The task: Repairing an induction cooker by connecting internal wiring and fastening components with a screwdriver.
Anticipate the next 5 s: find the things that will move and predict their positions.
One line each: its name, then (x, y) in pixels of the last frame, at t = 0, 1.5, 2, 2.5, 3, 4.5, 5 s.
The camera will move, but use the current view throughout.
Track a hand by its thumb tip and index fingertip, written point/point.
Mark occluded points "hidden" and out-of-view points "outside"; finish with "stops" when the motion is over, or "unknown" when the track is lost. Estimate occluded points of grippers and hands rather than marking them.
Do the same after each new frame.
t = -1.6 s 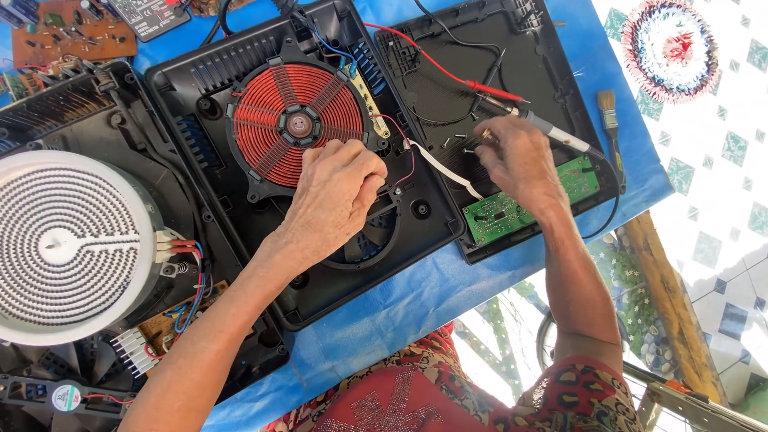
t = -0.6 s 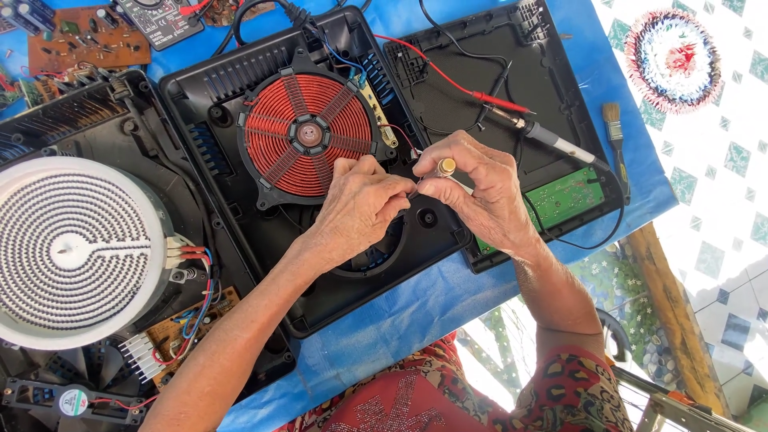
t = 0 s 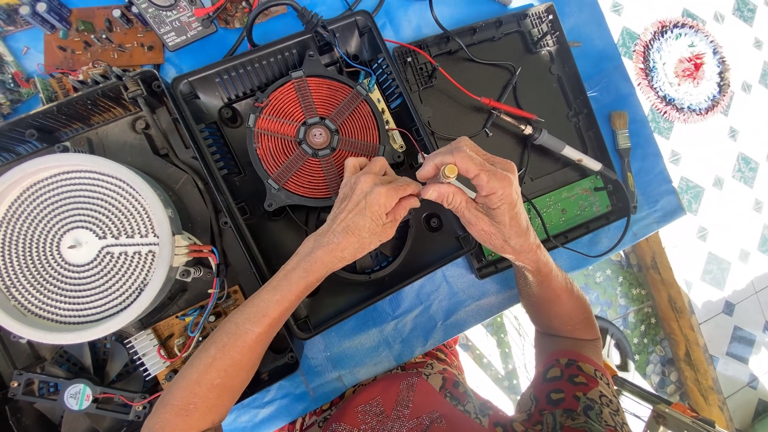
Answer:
screwdriver with gold-capped handle: (444, 175) hidden (408, 221) (405, 216) (402, 209) hidden hidden
left hand: (416, 195)/(411, 201) (424, 204)/(413, 211) (409, 217)/(402, 210) (410, 219)/(404, 212) (410, 206)/(392, 208) (411, 202)/(382, 216) (414, 197)/(390, 217)
right hand: (422, 187)/(421, 177) (448, 215)/(437, 225) (429, 243)/(425, 212) (442, 255)/(441, 258) (407, 199)/(408, 197) (416, 174)/(398, 182) (416, 168)/(405, 206)

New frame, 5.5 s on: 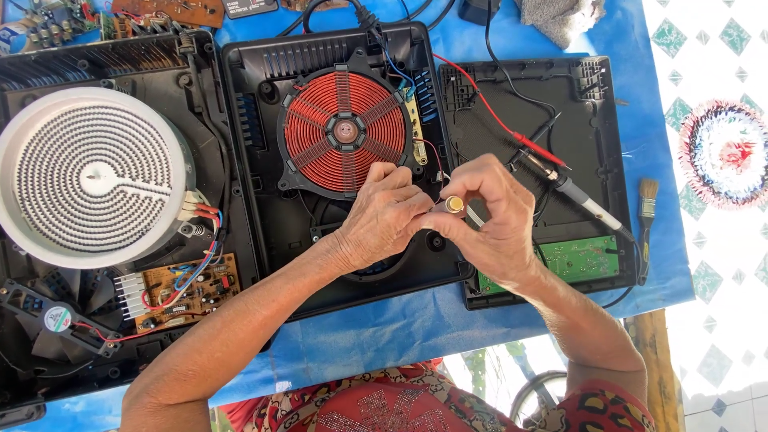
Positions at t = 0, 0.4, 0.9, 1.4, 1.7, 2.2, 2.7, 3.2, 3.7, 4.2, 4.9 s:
screwdriver with gold-capped handle: (448, 205) (453, 202) (455, 205) (454, 209) (446, 200) (447, 212) (448, 223) (443, 193) hidden hidden hidden
left hand: (439, 207)/(414, 217) (447, 211)/(420, 213) (442, 205)/(427, 209) (443, 204)/(422, 211) (446, 208)/(427, 210) (438, 220)/(439, 212) (447, 220)/(428, 211) (442, 202)/(413, 211) (442, 201)/(416, 212) (446, 213)/(421, 214) (445, 203)/(429, 212)
right hand: (418, 220)/(451, 190) (436, 217)/(444, 198) (442, 207)/(460, 194) (440, 213)/(465, 198) (440, 215)/(440, 186) (468, 242)/(478, 252) (441, 214)/(445, 205) (446, 184)/(422, 187) (464, 166)/(433, 193) (479, 189)/(450, 196) (471, 171)/(440, 191)

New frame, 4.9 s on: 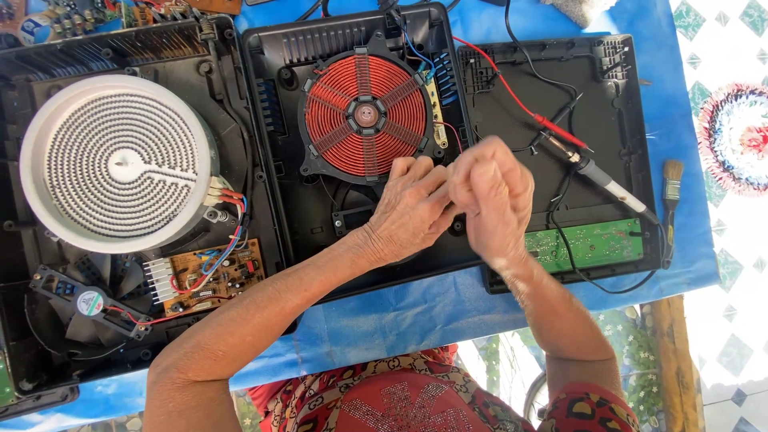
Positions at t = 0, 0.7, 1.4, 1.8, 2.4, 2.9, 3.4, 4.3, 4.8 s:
screwdriver with gold-capped handle: hidden (485, 190) (425, 192) (387, 194) (341, 192) (338, 196) (336, 211) (332, 233) (333, 233)
left hand: (458, 193)/(441, 202) (450, 197)/(437, 193) (385, 191)/(392, 186) (351, 217)/(362, 216) (332, 217)/(322, 226) (338, 223)/(322, 225) (324, 216)/(304, 241) (332, 232)/(320, 229) (338, 234)/(325, 227)
right hand: (486, 159)/(453, 180) (546, 164)/(522, 167) (483, 193)/(471, 183) (397, 172)/(380, 171) (318, 190)/(305, 189) (314, 196)/(299, 194) (299, 249)/(339, 263) (328, 245)/(334, 219) (333, 252)/(343, 210)

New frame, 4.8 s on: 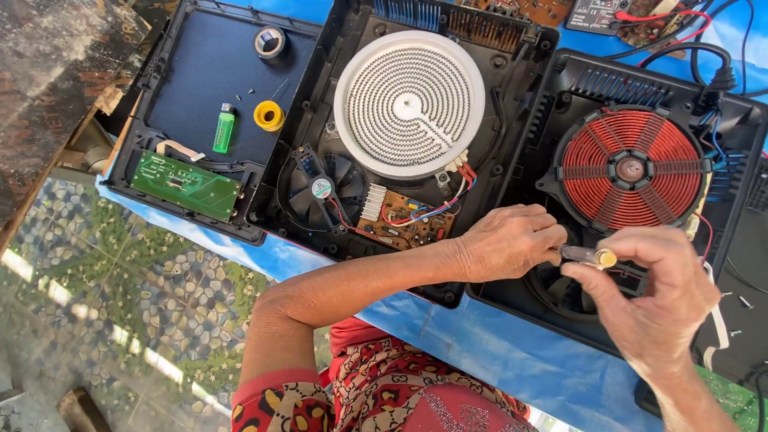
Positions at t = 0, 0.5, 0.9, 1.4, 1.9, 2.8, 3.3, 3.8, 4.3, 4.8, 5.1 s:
screwdriver with gold-capped handle: (583, 254) (595, 245) (595, 243) (618, 240) (624, 237) (626, 224) (626, 228) (739, 285) outside outside outside
black cooling fan with red and silver label: (576, 276) (576, 276) (576, 276) (576, 276) (576, 276) (576, 276) (576, 276) (576, 276) (650, 268) (629, 264) (637, 269)
left hand: (553, 255)/(547, 243) (553, 250)/(563, 235) (567, 249)/(549, 243) (582, 241)/(562, 240) (583, 243)/(570, 234) (588, 238)/(585, 237) (568, 248)/(561, 240) (659, 249)/(664, 244) (651, 286)/(661, 266) (615, 278)/(644, 244) (635, 286)/(642, 247)
right hand: (566, 270)/(614, 241) (590, 262)/(584, 230) (569, 241)/(598, 222) (593, 240)/(606, 211) (600, 230)/(615, 198) (591, 220)/(614, 187) (602, 228)/(615, 200) (692, 274)/(729, 251) outside outside outside

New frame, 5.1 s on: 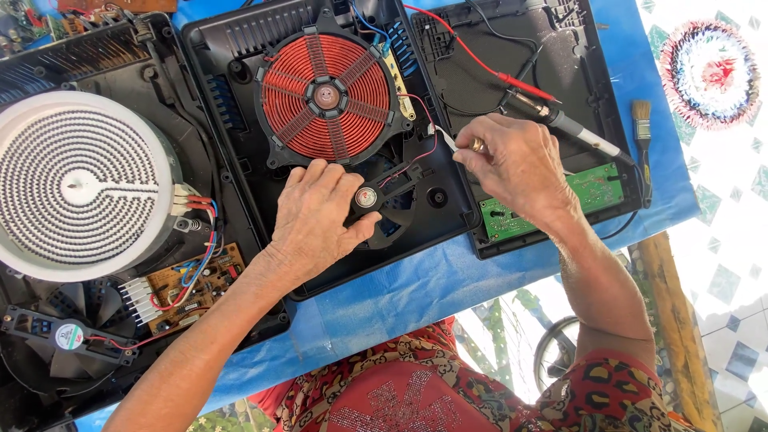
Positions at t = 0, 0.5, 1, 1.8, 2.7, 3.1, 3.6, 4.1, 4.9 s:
screwdriver with gold-capped handle: (478, 145) (462, 172) (448, 170) (464, 177) (453, 171) (471, 164) (437, 157) (434, 153) (442, 156)
black cooling fan with red and silver label: (366, 198) (321, 192) (323, 194) (325, 195) (331, 195) stops
left hand: (376, 211)/(357, 179) (330, 203)/(318, 186) (327, 205)/(318, 188) (328, 207)/(321, 190) (334, 207)/(328, 190) stops
right hand: (467, 152)/(463, 150) (395, 172)/(398, 179) (392, 166)/(394, 175) (403, 183)/(398, 184) (394, 187)/(396, 181) (397, 176)/(399, 178) (390, 187)/(390, 195) (390, 184)/(390, 196) (391, 192)/(391, 196)

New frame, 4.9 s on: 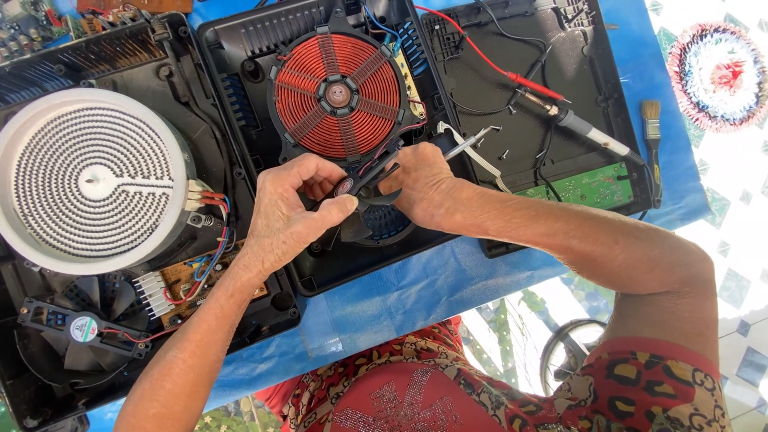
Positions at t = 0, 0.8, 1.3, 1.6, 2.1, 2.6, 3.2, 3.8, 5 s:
screwdriver with gold-capped handle: (454, 152) (498, 161) (478, 172) (454, 171) (456, 162) (485, 172) (483, 165) (458, 176) (538, 203)
black cooling fan with red and silver label: (347, 188) (352, 189) (355, 188) (356, 188) (357, 190) (358, 188) (362, 188) (363, 182) (380, 190)
left hand: (353, 201)/(346, 187) (357, 204)/(351, 189) (359, 201)/(354, 186) (360, 202)/(354, 187) (362, 203)/(355, 190) (363, 202)/(357, 188) (372, 201)/(360, 184) (368, 180)/(363, 173) (387, 202)/(369, 177)
right hand: (401, 188)/(402, 192) (422, 188)/(431, 181) (413, 199)/(421, 198) (402, 197)/(407, 202) (407, 191)/(407, 199) (431, 196)/(420, 192) (420, 192)/(423, 198) (445, 180)/(446, 178) (457, 214)/(464, 222)

